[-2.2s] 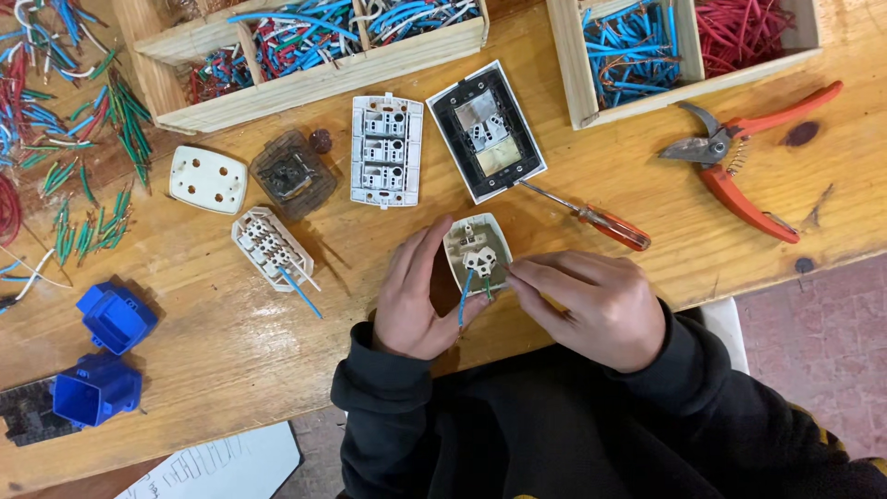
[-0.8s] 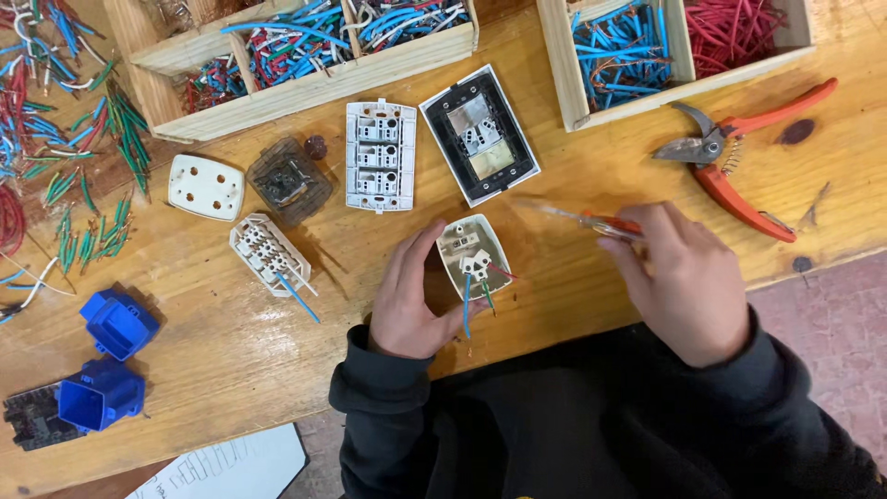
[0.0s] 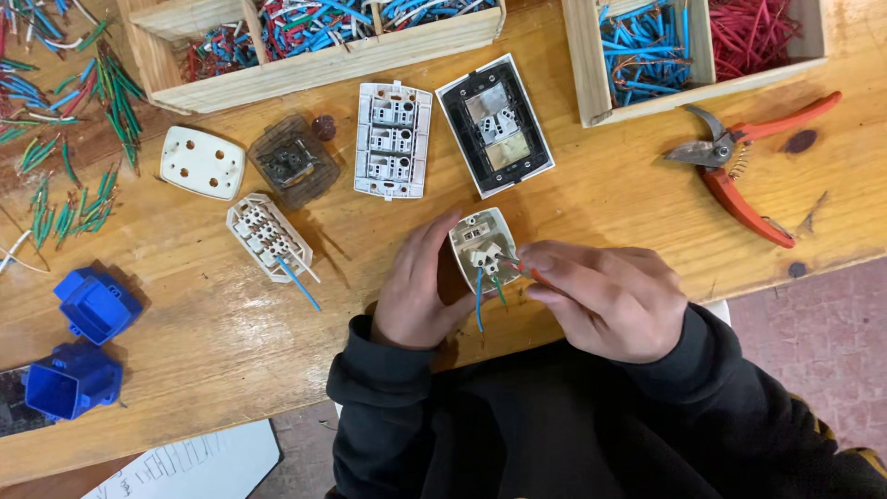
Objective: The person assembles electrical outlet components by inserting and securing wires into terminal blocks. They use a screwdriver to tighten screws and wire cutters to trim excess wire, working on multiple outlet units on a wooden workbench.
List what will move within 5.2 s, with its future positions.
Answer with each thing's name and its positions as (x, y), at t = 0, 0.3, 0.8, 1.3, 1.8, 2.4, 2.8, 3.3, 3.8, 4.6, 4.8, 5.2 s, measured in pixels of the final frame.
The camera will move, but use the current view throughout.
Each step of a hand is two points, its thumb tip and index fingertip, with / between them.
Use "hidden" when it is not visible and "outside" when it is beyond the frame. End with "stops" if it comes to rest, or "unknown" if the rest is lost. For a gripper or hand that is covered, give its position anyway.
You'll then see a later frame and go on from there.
cream outlet housing with blue and green wires: (485, 251) (483, 251) (472, 252) (477, 255) (474, 248) (474, 252) (477, 251) (472, 253) (470, 250) (471, 235) (474, 245) (478, 240)
orange-handled screwdriver: (529, 270) (514, 267) hidden hidden hidden hidden hidden hidden hidden hidden hidden (574, 226)
left hand: (493, 288)/(457, 216) (489, 289)/(454, 215) (466, 289)/(450, 222) (470, 293)/(449, 221) (457, 286)/(447, 219) (469, 285)/(450, 220) (447, 274)/(450, 219) (481, 291)/(449, 218) (482, 287)/(443, 218) (459, 278)/(447, 216) (479, 282)/(446, 214) (490, 284)/(444, 209)
right hand: (534, 284)/(537, 262) (582, 284)/(528, 261) (570, 255)/(505, 275) (510, 307)/(521, 318) (515, 288)/(494, 308) (526, 293)/(531, 319) (517, 288)/(485, 301) (544, 266)/(514, 239) (540, 252)/(542, 267) (515, 265)/(480, 276) (540, 267)/(536, 293) (576, 229)/(637, 218)

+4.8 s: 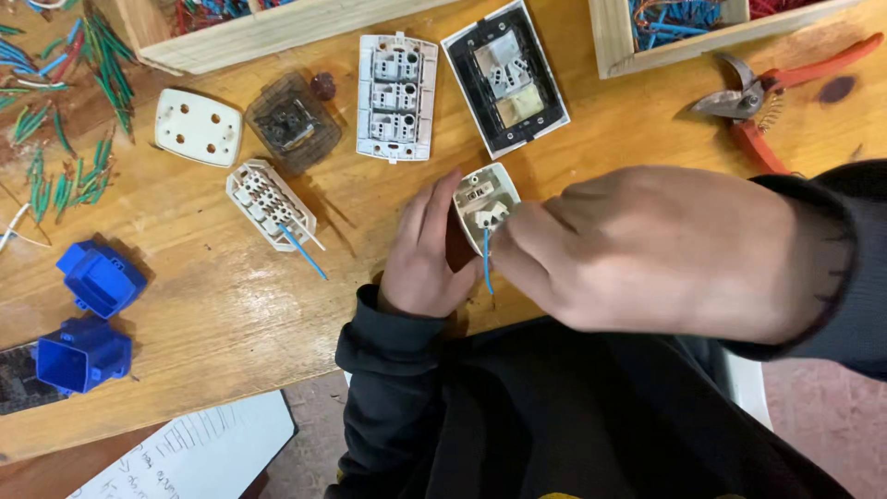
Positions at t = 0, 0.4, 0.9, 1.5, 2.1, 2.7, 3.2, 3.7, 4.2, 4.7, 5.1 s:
cream outlet housing with blue and green wires: (486, 207) (493, 201) (499, 209) (498, 209) (502, 211) (477, 253) (218, 305) (174, 248) (284, 267) (504, 227) (491, 222)
orange-handled screwdriver: hidden (596, 179) (570, 272) (577, 286) (583, 295) (615, 178) (616, 170) stops
short red wire: hidden (521, 219) (510, 229) (512, 231) (516, 238) (507, 276) (310, 294) (244, 243) (357, 281) (457, 274) (509, 270)
left hand: (493, 246)/(457, 174) (504, 248)/(455, 169) (504, 255)/(459, 176) (508, 259)/(461, 174) (506, 262)/(463, 176) (497, 307)/(439, 218) (275, 335)/(184, 274) (233, 277)/(145, 223) (329, 315)/(246, 235) (491, 274)/(467, 193) (485, 273)/(449, 194)
right hand: (562, 221)/(557, 250) (600, 182)/(668, 168) (536, 254)/(524, 230) (527, 251)/(530, 234) (535, 252)/(536, 238) (624, 180)/(629, 167) (346, 266)/(327, 244) (187, 231)/(176, 235) (279, 255)/(274, 245) (604, 180)/(600, 174) outside

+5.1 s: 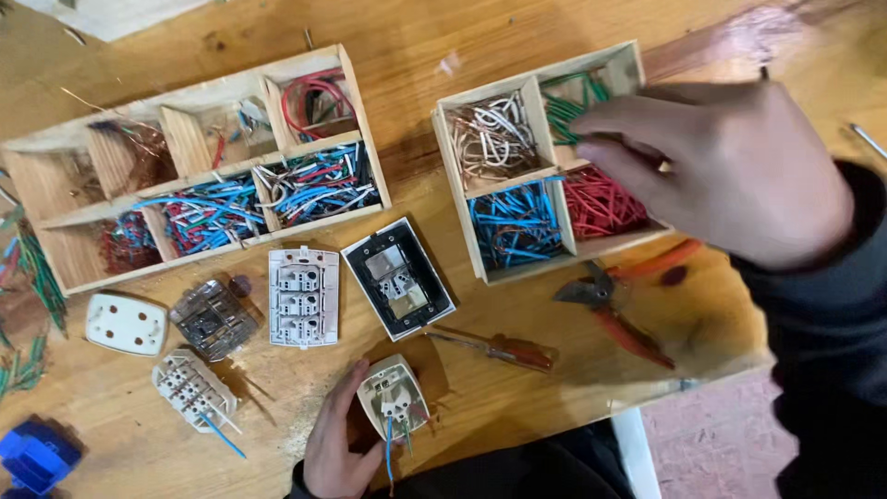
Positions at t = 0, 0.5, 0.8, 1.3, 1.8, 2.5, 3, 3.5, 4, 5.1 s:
short red wire: (423, 420) (423, 427) (422, 425) (414, 439) (401, 459) (401, 459) (401, 459) hidden hidden hidden
short white wire: hidden hidden hidden hidden outside outside outside (373, 433) (378, 408) (382, 403)
left hand: (397, 432)/(359, 366) (389, 430)/(357, 374) (382, 435)/(357, 374) (384, 473)/(325, 386) outside outside outside (399, 427)/(352, 380) (406, 430)/(361, 381) (401, 426)/(360, 381)
right hand: (587, 140)/(587, 125) (511, 131)/(507, 145) (504, 120)/(497, 133) (510, 297)/(495, 287) outside outside outside (380, 430)/(369, 437) (386, 405)/(374, 412) (389, 391)/(379, 402)

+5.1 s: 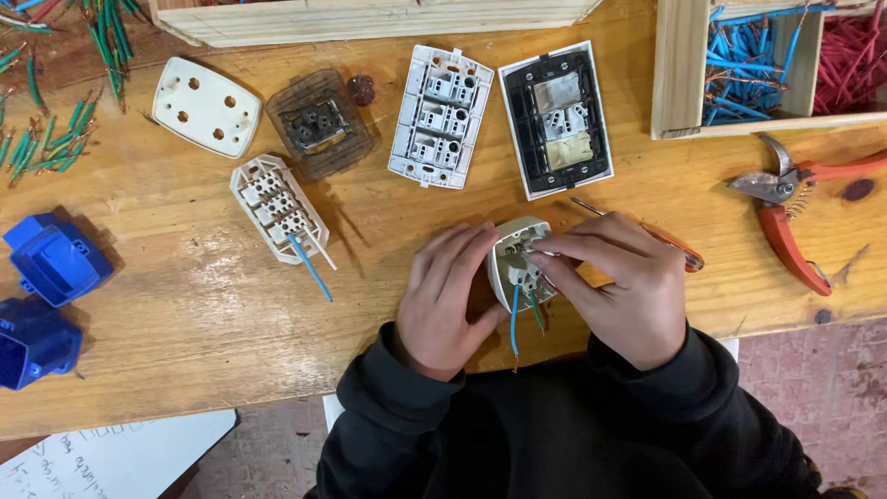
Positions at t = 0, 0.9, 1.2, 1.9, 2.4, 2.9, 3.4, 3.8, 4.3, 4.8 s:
short white wire: (535, 251) (566, 345) (568, 344) (562, 292) (538, 258) (532, 257) stops
left hand: (511, 302)/(495, 230) (555, 364)/(551, 345) (564, 363)/(552, 360) (482, 310)/(499, 267) (511, 305)/(497, 226) (506, 311)/(500, 232) (525, 300)/(508, 242) (518, 302)/(512, 238) (516, 305)/(505, 234) (513, 306)/(507, 233)
right hand: (543, 240)/(538, 246) (574, 359)/(574, 342) (602, 362)/(583, 345) (561, 285)/(568, 286) (546, 258)/(542, 258) (536, 254)/(532, 257) (543, 264)/(545, 283) (538, 257)/(537, 263) (538, 263)/(533, 259) (534, 263)/(528, 269)

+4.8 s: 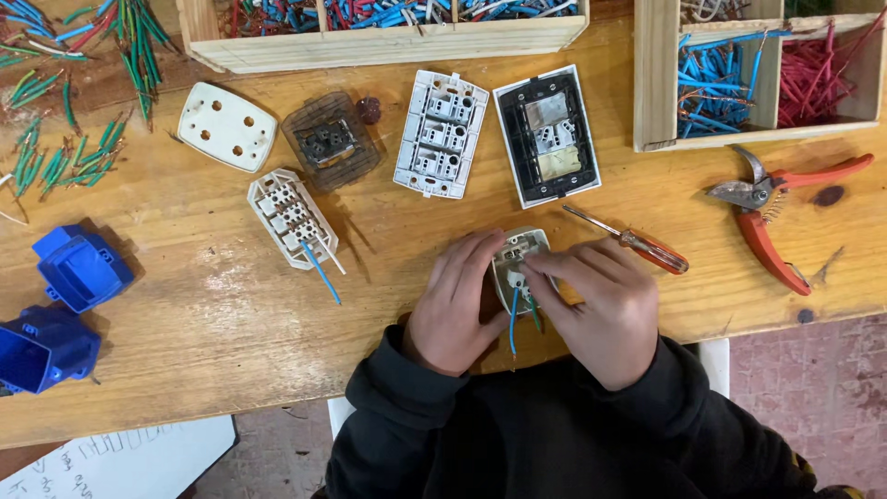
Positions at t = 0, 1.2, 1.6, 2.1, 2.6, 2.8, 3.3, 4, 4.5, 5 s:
cream outlet housing with blue and green wires: (523, 272) (540, 282) stops
short white wire: (527, 259) (534, 332) (561, 341) (563, 342) (565, 336) (565, 338) (561, 363) (553, 358) (565, 376) (551, 372)
left hand: (511, 306)/(504, 234) (529, 340)/(521, 320) (547, 353)/(540, 326) (548, 346)/(553, 337) (553, 339)/(553, 324) (556, 342)/(553, 329) (548, 347)/(548, 390) (539, 342)/(537, 366) (562, 370)/(539, 391) (552, 360)/(570, 366)
right hand: (530, 260)/(525, 265) (567, 354)/(547, 332) (565, 337)/(570, 320) (569, 344)/(562, 328) (573, 330)/(570, 327) (573, 334)/(569, 330) (576, 364)/(572, 360) (571, 356)/(564, 356) (564, 363)/(570, 354) (541, 388)/(585, 358)

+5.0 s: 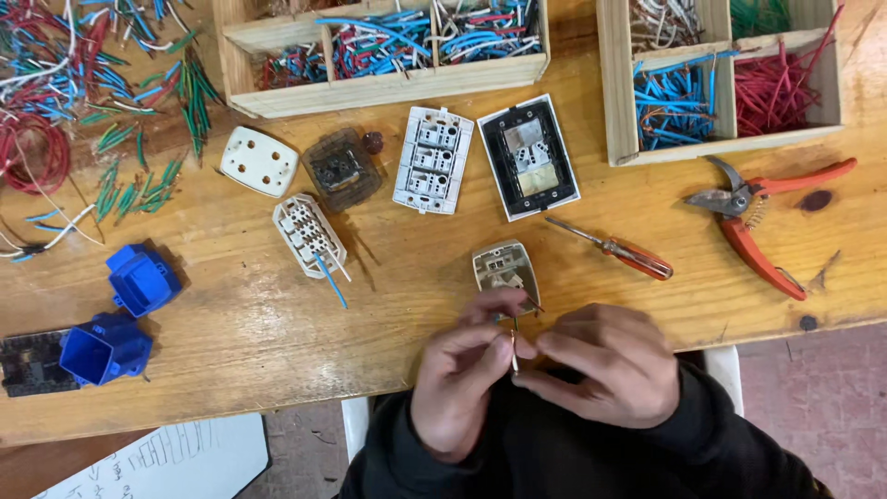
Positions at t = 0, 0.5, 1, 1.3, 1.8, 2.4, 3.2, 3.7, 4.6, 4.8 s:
short white wire: (514, 355) (536, 348) (539, 280) (508, 265) (505, 260) (510, 270) (514, 268) (509, 265) (511, 268) (522, 270)
left hand: (511, 342)/(532, 349) (530, 339)/(546, 331) (494, 342)/(502, 307) (495, 325)/(469, 247) (508, 317)/(481, 252) (512, 314)/(487, 250) (513, 317)/(492, 253) (516, 321)/(494, 255) (509, 316)/(488, 248) (506, 312)/(484, 241)
right hand: (511, 373)/(542, 340) (546, 354)/(537, 352) (542, 280)/(544, 275) (512, 262)/(511, 259) (508, 259)/(507, 255) (526, 265)/(519, 271) (525, 267)/(520, 270) (517, 262)/(514, 270) (513, 277)/(510, 262) (522, 280)/(516, 246)

